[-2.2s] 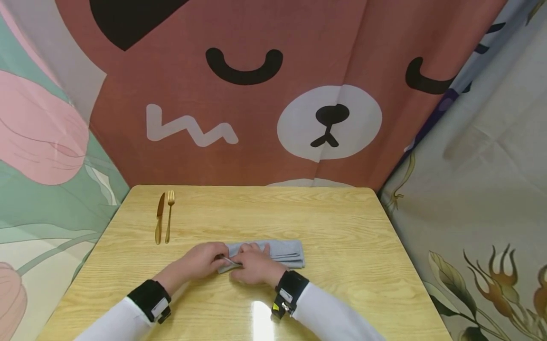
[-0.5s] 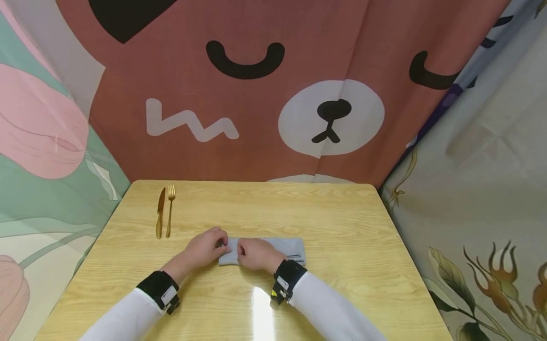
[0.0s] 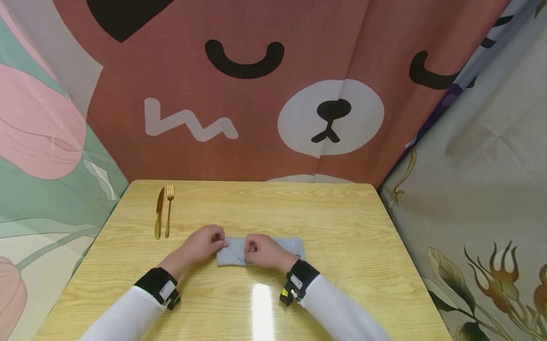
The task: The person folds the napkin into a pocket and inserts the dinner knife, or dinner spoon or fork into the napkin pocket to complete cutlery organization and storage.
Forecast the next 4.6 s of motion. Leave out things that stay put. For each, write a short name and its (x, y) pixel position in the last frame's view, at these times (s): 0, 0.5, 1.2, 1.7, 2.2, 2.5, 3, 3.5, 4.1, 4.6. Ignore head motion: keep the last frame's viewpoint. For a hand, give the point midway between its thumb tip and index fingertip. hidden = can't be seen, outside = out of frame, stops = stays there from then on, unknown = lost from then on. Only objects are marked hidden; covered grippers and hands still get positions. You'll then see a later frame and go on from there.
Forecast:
gray cloth napkin: (261, 252) (261, 252) (261, 253) (261, 254) (261, 240) (261, 234) (258, 245) (258, 250) stops
left hand: (227, 243) (231, 245) (234, 249) (235, 251) (233, 244) (234, 239) (231, 248) (232, 257) (249, 254) (253, 262)
right hand: (249, 255) (280, 241) (291, 252) (290, 253) (295, 241) (294, 238) (293, 251) (290, 258) (282, 256) (279, 261)

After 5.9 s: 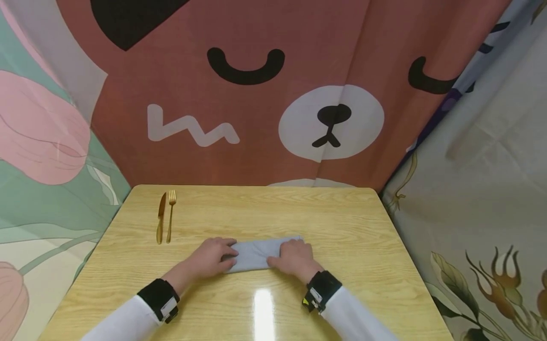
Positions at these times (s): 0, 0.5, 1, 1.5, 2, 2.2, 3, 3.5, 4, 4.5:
left hand: (239, 259) (240, 268) (246, 277) (258, 283) (271, 279) (273, 282) (274, 280) (272, 293) (256, 269) (210, 227)
right hand: (279, 263) (278, 253) (276, 246) (270, 235) (268, 228) (268, 229) (264, 255) (264, 258) (257, 271) (255, 280)

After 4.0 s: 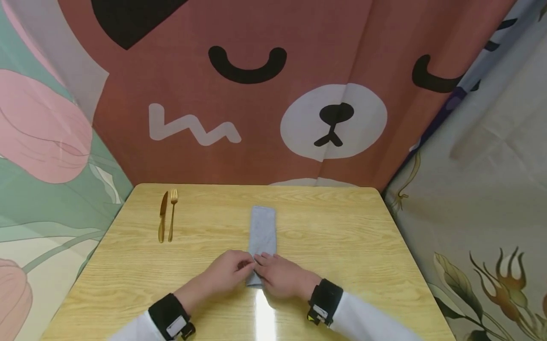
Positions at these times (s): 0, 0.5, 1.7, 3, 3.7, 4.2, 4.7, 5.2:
gold fork: (173, 215) (173, 215) (172, 215) (175, 216) (184, 212) (206, 211) (238, 212) (261, 222)
left hand: (258, 268) (212, 226) (174, 224) (177, 223) (185, 218) (208, 211) (239, 216) (263, 230)
right hand: (258, 270) (257, 280) (259, 282) (259, 282) (259, 282) (259, 281) (259, 271) (265, 226)

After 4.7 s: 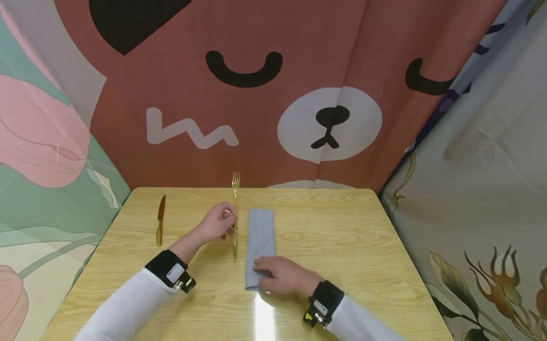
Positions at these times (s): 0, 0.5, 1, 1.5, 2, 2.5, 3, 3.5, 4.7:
gold fork: (236, 214) (260, 224) (263, 230) (266, 232) (266, 233) (273, 227) (268, 210) (262, 200) (256, 222)
left hand: (237, 218) (261, 231) (265, 238) (268, 245) (270, 250) (278, 285) (281, 296) unknown
right hand: (258, 273) (263, 228) (266, 220) (269, 214) (269, 215) (274, 209) (271, 194) (266, 186) (258, 206)

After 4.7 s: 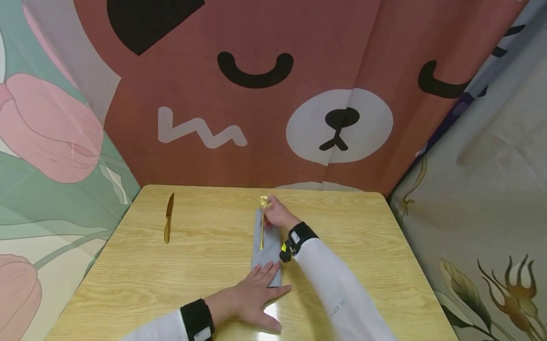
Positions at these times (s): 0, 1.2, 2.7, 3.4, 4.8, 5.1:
gold fork: (262, 223) (263, 241) (263, 248) stops
right hand: (265, 207) (264, 231) (264, 240) (267, 227) (263, 253) (271, 258)

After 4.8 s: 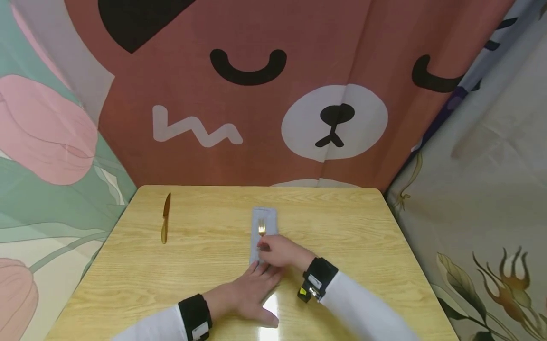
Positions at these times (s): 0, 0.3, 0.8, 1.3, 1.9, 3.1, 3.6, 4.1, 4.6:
left hand: (284, 294) (284, 295) (285, 296) (282, 303) (256, 267) (163, 225) (164, 231) (162, 237) (162, 235)

